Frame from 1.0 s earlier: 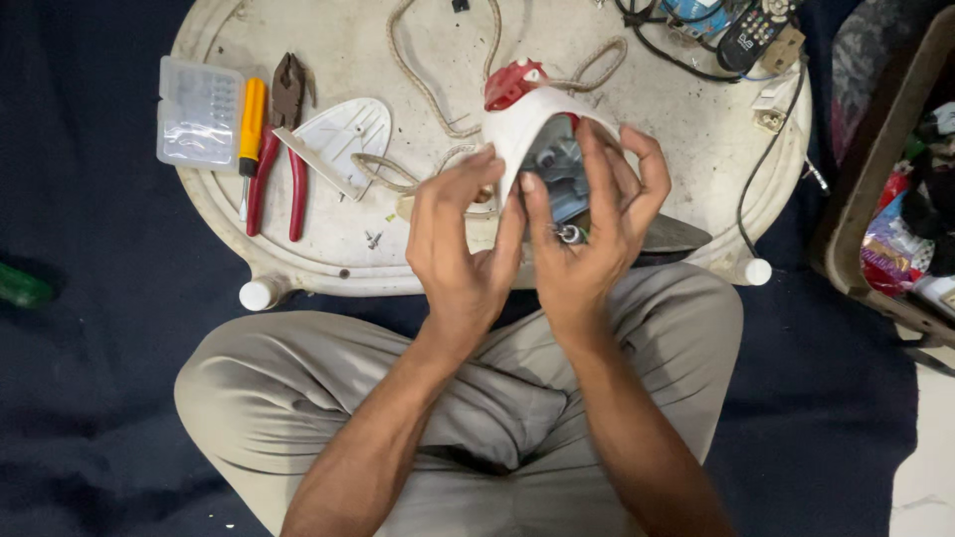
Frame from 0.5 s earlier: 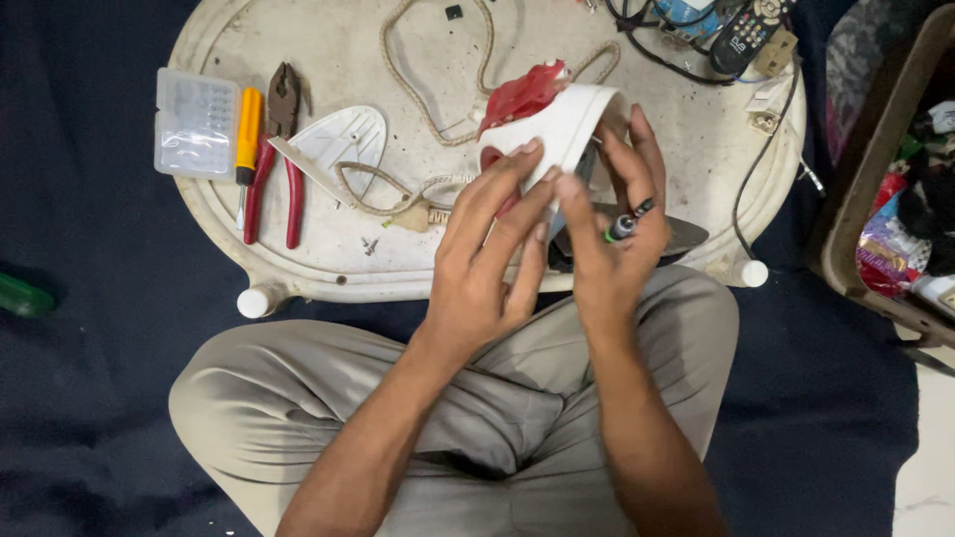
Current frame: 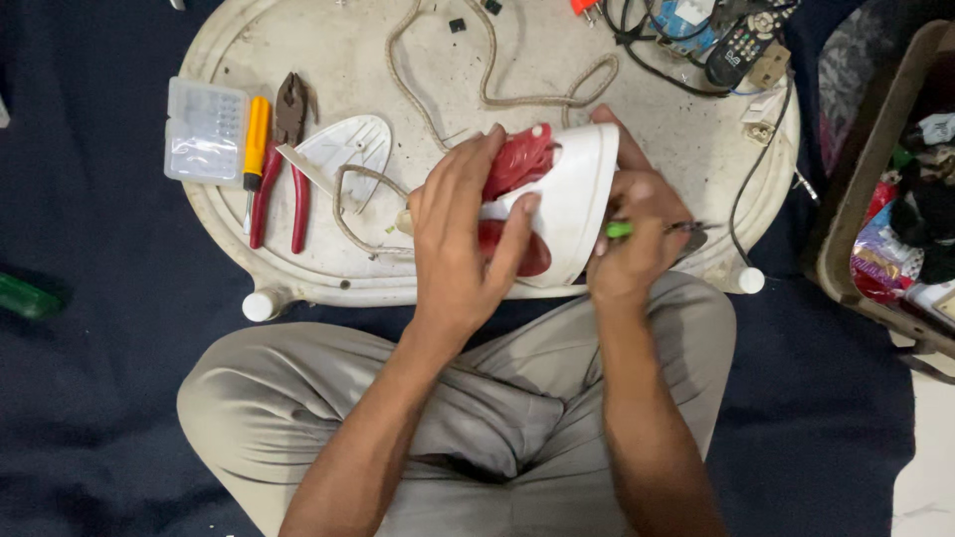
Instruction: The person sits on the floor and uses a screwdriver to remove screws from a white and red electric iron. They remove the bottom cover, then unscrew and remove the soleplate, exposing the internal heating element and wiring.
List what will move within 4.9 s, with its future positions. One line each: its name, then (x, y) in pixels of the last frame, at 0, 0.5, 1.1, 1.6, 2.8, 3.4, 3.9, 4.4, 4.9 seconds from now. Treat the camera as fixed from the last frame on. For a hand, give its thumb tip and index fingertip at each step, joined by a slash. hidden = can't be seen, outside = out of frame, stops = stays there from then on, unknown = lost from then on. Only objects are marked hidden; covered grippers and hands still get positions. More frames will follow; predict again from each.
white and red electric iron: (549, 206) (569, 189) (601, 181) (588, 180) (541, 118) (557, 136) (542, 146) (505, 149) (513, 144)
green-handled precision screwdriver: (654, 228) (676, 235) (738, 210) (654, 227) (574, 256) (557, 269) (535, 243) (528, 238) (539, 229)
red iron handle cover: (516, 160) (536, 180) (583, 169) (577, 156) (509, 89) (542, 102) (520, 129) (460, 133) (454, 141)
left hand: (530, 202)/(491, 134) (553, 218)/(526, 143) (555, 219)/(536, 143) (556, 217)/(523, 153) (471, 149)/(483, 144) (558, 219)/(502, 131) (527, 206)/(498, 156) (497, 170)/(452, 170) (494, 181)/(460, 175)
right hand: (617, 200)/(608, 150) (613, 188)/(609, 148) (697, 165)/(687, 103) (667, 161)/(673, 121) (496, 245)/(510, 191) (496, 249)/(528, 223) (489, 231)/(510, 199) (464, 239)/(490, 227) (472, 233)/(506, 222)

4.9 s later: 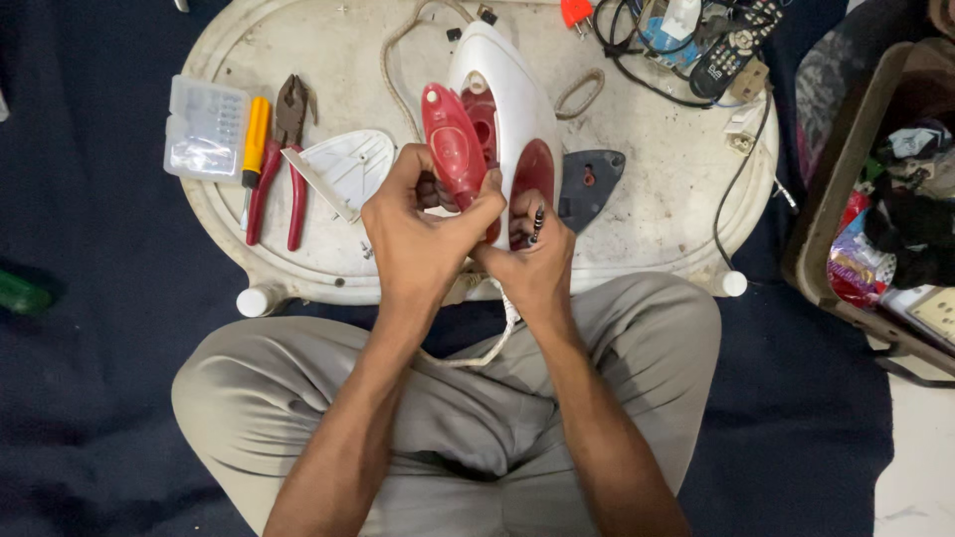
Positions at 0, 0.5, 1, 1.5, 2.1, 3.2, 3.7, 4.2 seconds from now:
white and red electric iron: (510, 146) (521, 144) (547, 155) (538, 166) (538, 163) (521, 175) (525, 176) (528, 181)
green-handled precision screwdriver: (536, 230) (567, 251) (621, 176) (614, 186) (612, 186) (548, 263) (558, 262) (558, 266)
red iron handle cover: (454, 143) (471, 144) (504, 170) (517, 196) (511, 196) (462, 162) (465, 161) (470, 166)
left hand: (492, 182)/(459, 177) (503, 187)/(460, 173) (523, 221)/(480, 186) (545, 214)/(502, 207) (535, 216)/(498, 209) (494, 182)/(463, 185) (496, 181)/(465, 181) (501, 188)/(469, 183)
right hand: (470, 233)/(504, 223) (504, 242)/(529, 213) (539, 149)/(583, 103) (555, 157)/(571, 143) (549, 150)/(571, 139) (490, 256)/(491, 242) (493, 257)/(497, 245) (496, 261)/(499, 239)

